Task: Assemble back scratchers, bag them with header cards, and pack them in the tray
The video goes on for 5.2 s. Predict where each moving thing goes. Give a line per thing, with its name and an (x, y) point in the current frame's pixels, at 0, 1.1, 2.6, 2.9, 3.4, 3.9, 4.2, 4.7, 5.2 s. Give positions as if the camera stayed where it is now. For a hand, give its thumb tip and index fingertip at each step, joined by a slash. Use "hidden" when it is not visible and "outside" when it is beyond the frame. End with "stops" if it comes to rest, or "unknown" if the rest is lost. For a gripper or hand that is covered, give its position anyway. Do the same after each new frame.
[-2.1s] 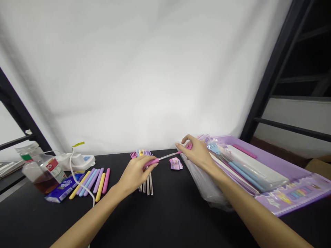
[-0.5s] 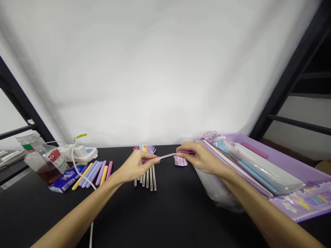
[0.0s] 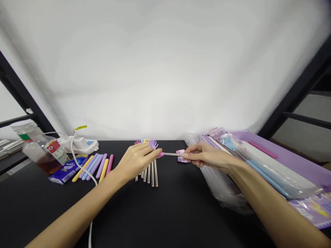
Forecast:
pink telescopic back scratcher: (168, 154) (159, 149) (167, 138) (176, 137) (177, 137) (173, 140) (175, 137) (162, 141) (154, 149)
left hand: (158, 156)/(160, 153) (157, 154)/(157, 151) (135, 143)/(137, 142) (123, 140)/(123, 140) (142, 144)/(149, 140) (146, 144)/(153, 141) (142, 143)/(148, 137) (142, 145)/(145, 142) (157, 150)/(156, 148)
right hand: (181, 158)/(184, 163) (177, 151)/(174, 140) (217, 128)/(215, 130) (242, 128)/(236, 130) (210, 130)/(206, 133) (212, 130)/(214, 137) (206, 128)/(206, 135) (204, 126)/(206, 134) (168, 147)/(169, 149)

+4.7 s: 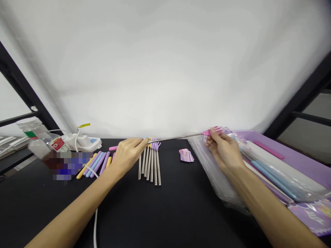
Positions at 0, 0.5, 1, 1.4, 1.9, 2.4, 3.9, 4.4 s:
pink telescopic back scratcher: (165, 140) (157, 148) (172, 138) (175, 136) (171, 139) (181, 137) (170, 148) (164, 153)
left hand: (145, 144)/(148, 140) (160, 149)/(160, 146) (149, 142)/(153, 135) (141, 137)/(142, 137) (144, 140)/(145, 144) (136, 138)/(138, 141) (167, 150)/(169, 149) (158, 156)/(163, 151)
right hand: (209, 126)/(211, 133) (172, 146)/(172, 148) (209, 129)/(207, 133) (224, 130)/(219, 132) (231, 127)/(220, 131) (260, 130)/(244, 132) (183, 140)/(179, 140) (207, 153)/(203, 146)

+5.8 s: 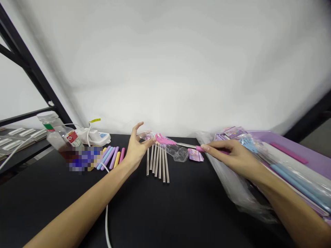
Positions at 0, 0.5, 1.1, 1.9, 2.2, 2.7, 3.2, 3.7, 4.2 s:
pink telescopic back scratcher: (192, 147) (206, 146) (204, 144) (170, 144) (164, 146) (162, 147) (163, 147) (164, 143) (162, 144)
clear plastic sleeve bag: (167, 147) (149, 139) (146, 138) (153, 139) (160, 142) (161, 144) (165, 146) (164, 142) (162, 144)
left hand: (158, 138)/(144, 123) (151, 135)/(139, 124) (151, 135)/(142, 130) (158, 137)/(153, 131) (167, 142)/(163, 133) (166, 141)/(159, 130) (166, 141)/(159, 135) (176, 148)/(169, 139) (171, 145)/(164, 140)
right hand: (202, 147)/(202, 154) (213, 146)/(220, 146) (212, 144)/(218, 147) (198, 153)/(197, 151) (190, 160)/(198, 159) (197, 164)/(194, 155) (188, 170)/(187, 154) (187, 161)/(189, 151) (191, 168)/(189, 165)

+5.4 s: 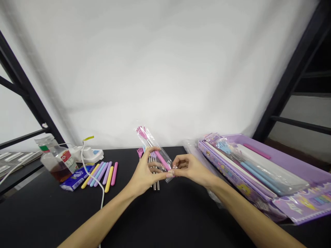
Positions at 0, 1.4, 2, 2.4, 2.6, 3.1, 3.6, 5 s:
pink telescopic back scratcher: (155, 150) (164, 195) (166, 202) (166, 204) (166, 204) (166, 203) (167, 208) (163, 210)
clear plastic sleeve bag: (155, 150) (171, 200) (172, 202) (172, 203) (172, 203) (172, 202) (171, 205) (168, 206)
pink printed header card: (181, 160) (181, 160) (181, 160) (181, 160) (181, 160) (181, 160) (176, 152) (164, 152)
left hand: (171, 175)/(161, 151) (156, 158)/(145, 138) (163, 164)/(153, 142) (164, 165)/(155, 142) (164, 165)/(154, 143) (165, 165)/(154, 142) (166, 167)/(156, 143) (168, 171)/(153, 144)
right hand: (167, 175)/(174, 170) (180, 158)/(180, 158) (183, 164)/(177, 156) (182, 165)/(177, 155) (182, 165)/(177, 154) (181, 166)/(175, 152) (177, 156)/(176, 149) (165, 150)/(165, 149)

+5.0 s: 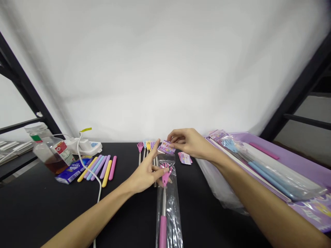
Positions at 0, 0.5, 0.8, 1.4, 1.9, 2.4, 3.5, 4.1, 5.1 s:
pink telescopic back scratcher: (164, 210) (164, 213) (163, 213) (164, 209) (164, 208) (164, 205) (264, 171) (247, 162) (247, 162)
clear plastic sleeve bag: (169, 205) (169, 207) (168, 207) (168, 205) (169, 204) (170, 202) (261, 166) (247, 160) (247, 160)
pink printed header card: (167, 147) (169, 150) (171, 147) (168, 150) (167, 150) (164, 148) (222, 136) (219, 133) (219, 133)
left hand: (171, 168)/(155, 139) (171, 170)/(157, 141) (170, 169)/(158, 139) (170, 164)/(161, 143) (169, 164)/(161, 143) (168, 160)/(158, 142) (235, 165)/(237, 163) (203, 149)/(207, 152) (145, 159)/(148, 160)
right hand: (169, 146)/(168, 144) (169, 147)/(170, 145) (171, 144)/(170, 142) (169, 150)/(173, 145) (169, 148)/(170, 146) (166, 147)/(175, 153) (251, 162)/(260, 167) (228, 139)/(230, 143) (164, 166)/(160, 163)

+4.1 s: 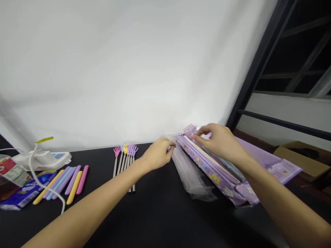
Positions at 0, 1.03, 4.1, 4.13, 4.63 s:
left hand: (174, 147)/(179, 150) (120, 165)/(124, 165) unknown
right hand: (194, 136)/(196, 140) (139, 170)/(136, 167) unknown

